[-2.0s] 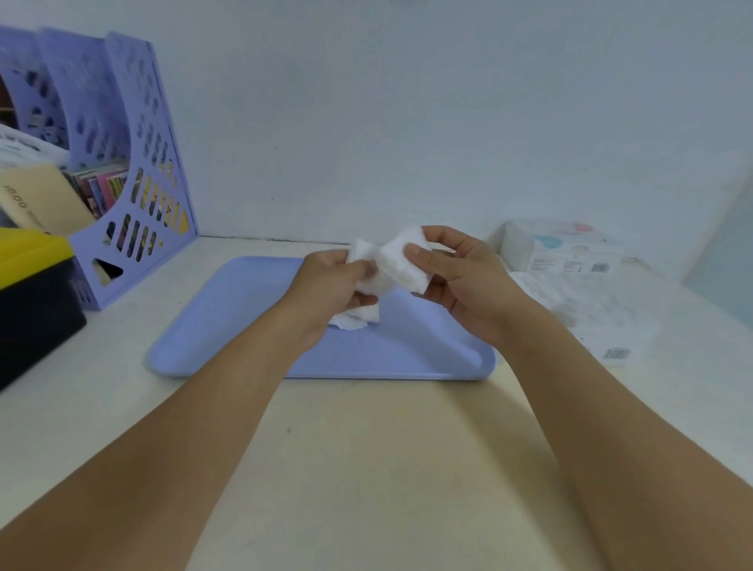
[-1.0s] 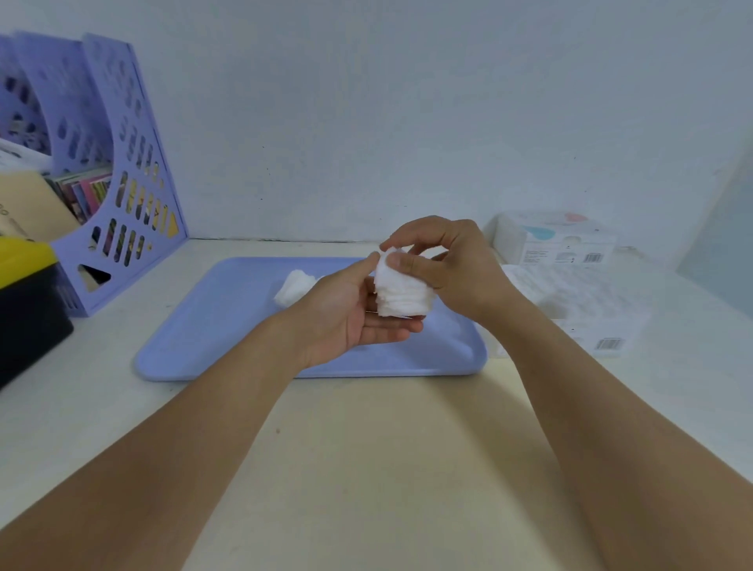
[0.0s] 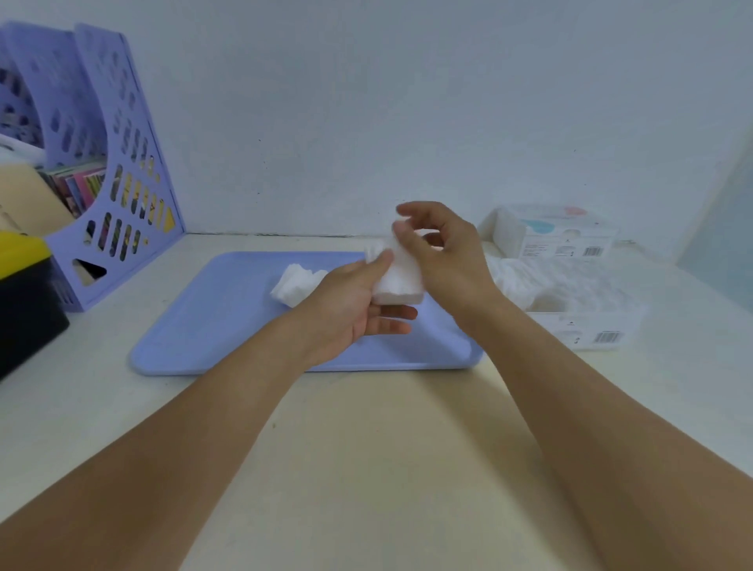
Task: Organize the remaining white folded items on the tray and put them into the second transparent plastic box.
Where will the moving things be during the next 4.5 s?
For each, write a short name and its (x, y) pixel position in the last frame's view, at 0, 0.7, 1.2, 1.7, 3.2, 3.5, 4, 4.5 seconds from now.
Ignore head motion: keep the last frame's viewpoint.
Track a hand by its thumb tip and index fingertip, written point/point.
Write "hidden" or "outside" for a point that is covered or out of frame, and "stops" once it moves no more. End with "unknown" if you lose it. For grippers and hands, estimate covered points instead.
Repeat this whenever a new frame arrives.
thick stack of white cotton pads: (397, 273) (324, 223) (309, 242) (351, 240) (386, 267) (374, 256) (373, 251) (380, 262)
left hand: (388, 243)/(412, 269) (329, 219)/(322, 222) (311, 233)/(314, 236) (370, 245)/(374, 238) (374, 223)/(407, 234) (348, 217)/(404, 237) (345, 204)/(411, 234) (383, 224)/(414, 244)
right hand: (398, 224)/(397, 215) (387, 247)/(386, 243) (348, 308)/(353, 287) (380, 269)/(375, 248) (372, 213)/(351, 222) (349, 307)/(368, 193) (350, 293)/(362, 210) (357, 303)/(370, 197)

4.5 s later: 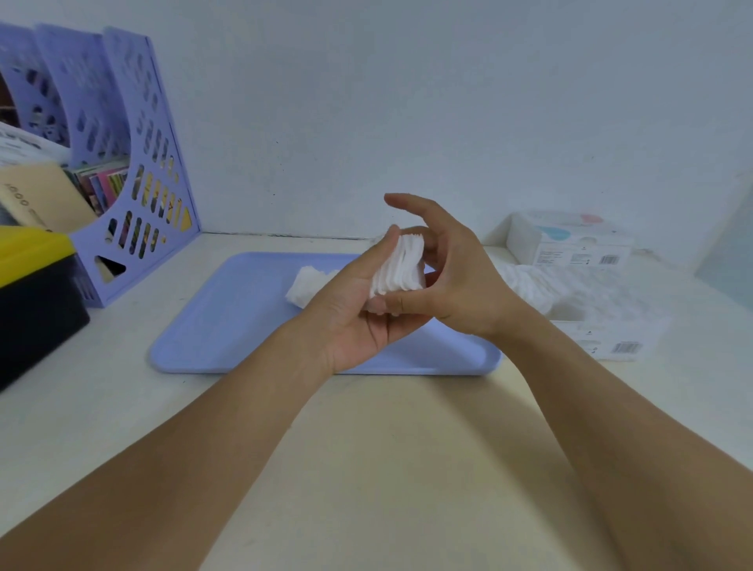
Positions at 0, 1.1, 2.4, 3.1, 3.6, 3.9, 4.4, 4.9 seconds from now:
thick stack of white cotton pads: (399, 266) (395, 285) (555, 320) (545, 301) hidden hidden hidden hidden
pile of white cotton pads: (309, 285) (309, 285) (309, 285) (309, 285) (309, 285) (309, 285) (309, 285) (337, 294)
left hand: (402, 229)/(432, 249) (433, 298)/(437, 286) (549, 326)/(527, 317) (533, 316)/(516, 329) (540, 312)/(536, 317) (525, 313)/(526, 313) (356, 246)/(317, 222) (352, 295)/(307, 273)
right hand: (374, 306)/(389, 201) (380, 337)/(370, 238) (531, 302)/(545, 286) (514, 242)/(541, 263) (518, 276)/(535, 307) (498, 262)/(517, 311) (382, 270)/(372, 261) (380, 292)/(374, 279)

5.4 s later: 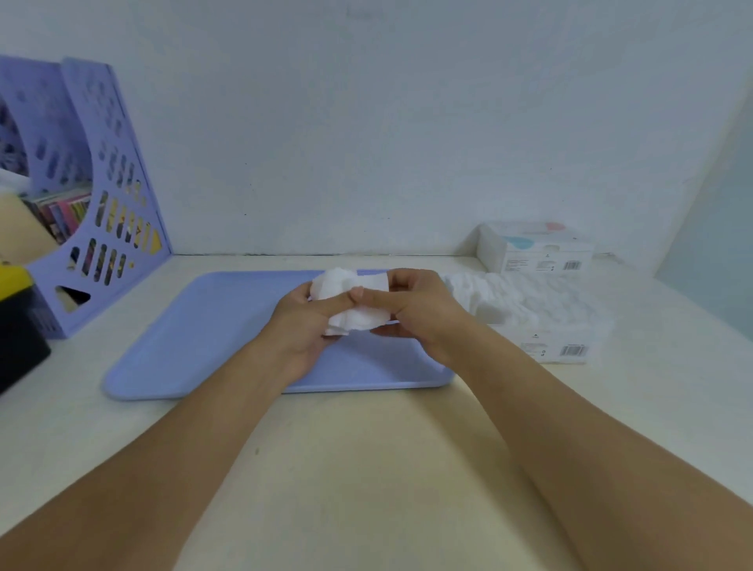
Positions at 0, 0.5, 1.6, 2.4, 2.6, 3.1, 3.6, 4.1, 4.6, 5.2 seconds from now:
small stack of white cotton pads: (372, 297) (378, 288) (380, 264) (374, 265) (376, 262) (371, 266) (370, 270) (372, 271) (319, 254) (317, 277)
pile of white cotton pads: (344, 299) (342, 298) (332, 340) stops
left hand: (360, 289)/(349, 281) (349, 288)/(355, 279) (358, 269)/(376, 275) (353, 275)/(370, 276) (352, 277)/(367, 280) (357, 277)/(373, 278) (354, 277)/(376, 276) (351, 263)/(373, 274) (309, 258)/(320, 264) (307, 280)/(316, 286)
right hand: (353, 292)/(363, 293) (373, 287)/(379, 289) (391, 246)/(384, 252) (392, 262)/(399, 269) (404, 252)/(408, 260) (388, 267)/(392, 274) (385, 271)/(392, 277) (384, 273)/(391, 279) (373, 261)/(380, 277) (351, 307)/(370, 315)

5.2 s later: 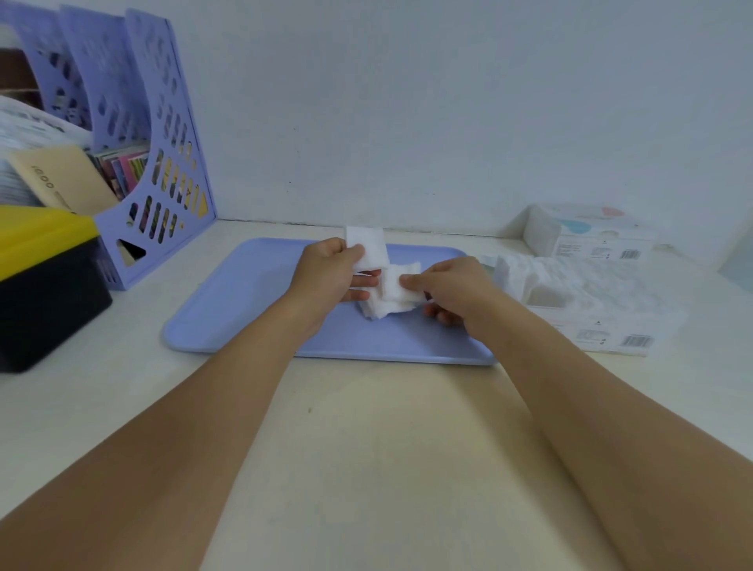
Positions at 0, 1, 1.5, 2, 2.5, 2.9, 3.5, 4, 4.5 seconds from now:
small stack of white cotton pads: (367, 247) (413, 243) (417, 243) (420, 243) (409, 249) stops
left hand: (357, 249)/(365, 256) (401, 253)/(427, 259) (399, 249)/(425, 252) (403, 251)/(427, 251) (412, 240)/(424, 249) (397, 240)/(421, 245) (406, 241)/(424, 245) (407, 243)/(421, 245) (402, 240)/(419, 255)
right hand: (399, 280)/(419, 289) (426, 241)/(445, 250) (427, 243)/(440, 251) (429, 242)/(439, 251) (422, 235)/(430, 253) (427, 237)/(420, 248) (430, 263)/(427, 253) (433, 245)/(424, 253) (428, 250)/(423, 255)

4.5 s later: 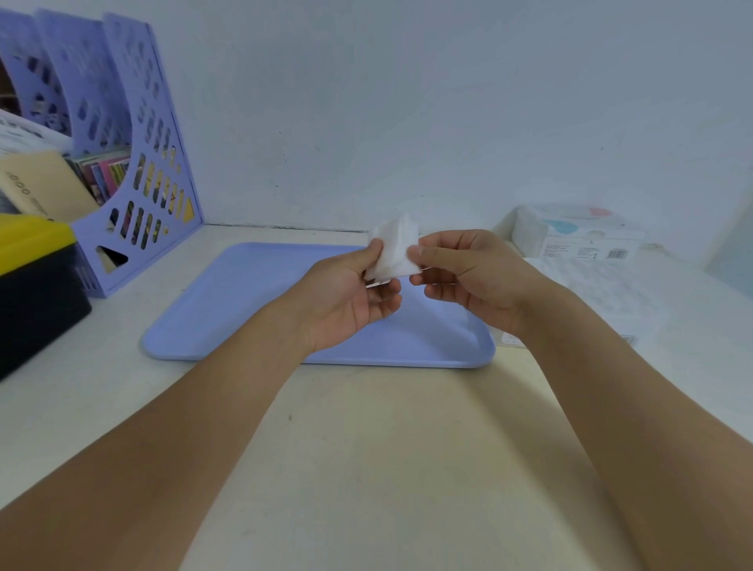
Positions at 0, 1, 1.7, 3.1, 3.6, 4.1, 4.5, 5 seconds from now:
small stack of white cotton pads: (394, 248) (405, 244) (395, 253) (391, 259) (396, 258) (395, 266) (399, 262) (401, 271)
left hand: (385, 243)/(404, 258) (388, 243)/(386, 250) (387, 258)/(401, 260) (378, 240)/(416, 251) (379, 217)/(422, 241) (404, 242)/(429, 246) (404, 243)/(425, 252) (390, 221)/(426, 257)
right hand: (411, 253)/(406, 258) (433, 247)/(436, 259) (415, 253)/(416, 270) (403, 265)/(410, 273) (406, 258)/(401, 227) (415, 255)/(395, 229) (398, 249)/(405, 248) (409, 265)/(415, 272)

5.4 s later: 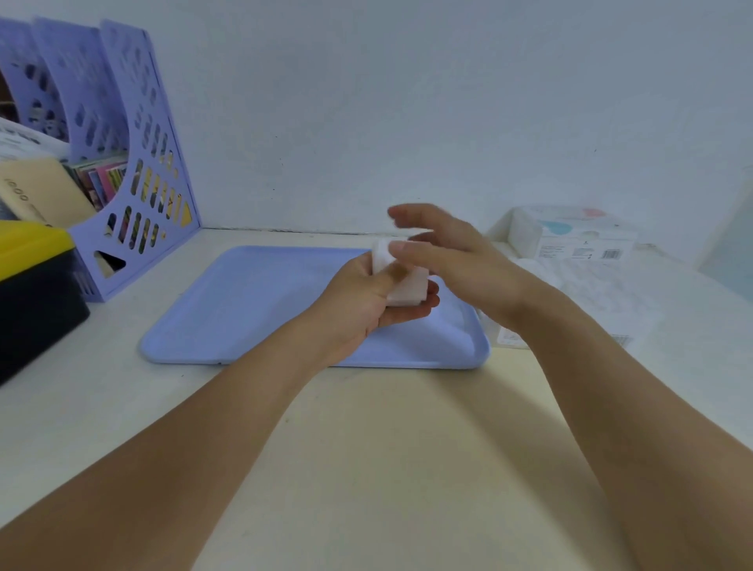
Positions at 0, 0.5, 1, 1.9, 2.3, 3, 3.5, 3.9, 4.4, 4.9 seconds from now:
small stack of white cotton pads: (401, 273) (491, 240) (536, 303) (535, 306) hidden hidden hidden hidden hidden hidden
pile of white cotton pads: hidden hidden (369, 302) (369, 302) (369, 302) (368, 304) (412, 249) (430, 263) (437, 257) (480, 260)
left hand: (413, 257)/(428, 261) (493, 262)/(468, 226) (510, 299)/(504, 315) (517, 331)/(515, 316) (516, 327)/(511, 316) (376, 305)/(344, 291) (430, 275)/(427, 244) (449, 251)/(467, 251) (437, 207)/(463, 233) (468, 284)/(480, 272)
right hand: (388, 248)/(386, 219) (498, 252)/(504, 255) (515, 301)/(542, 301) (534, 286)/(500, 299) (527, 297)/(504, 313) (404, 278)/(392, 271) (415, 257)/(419, 203) (402, 290)/(396, 196) (403, 297)/(406, 192) (469, 268)/(447, 240)

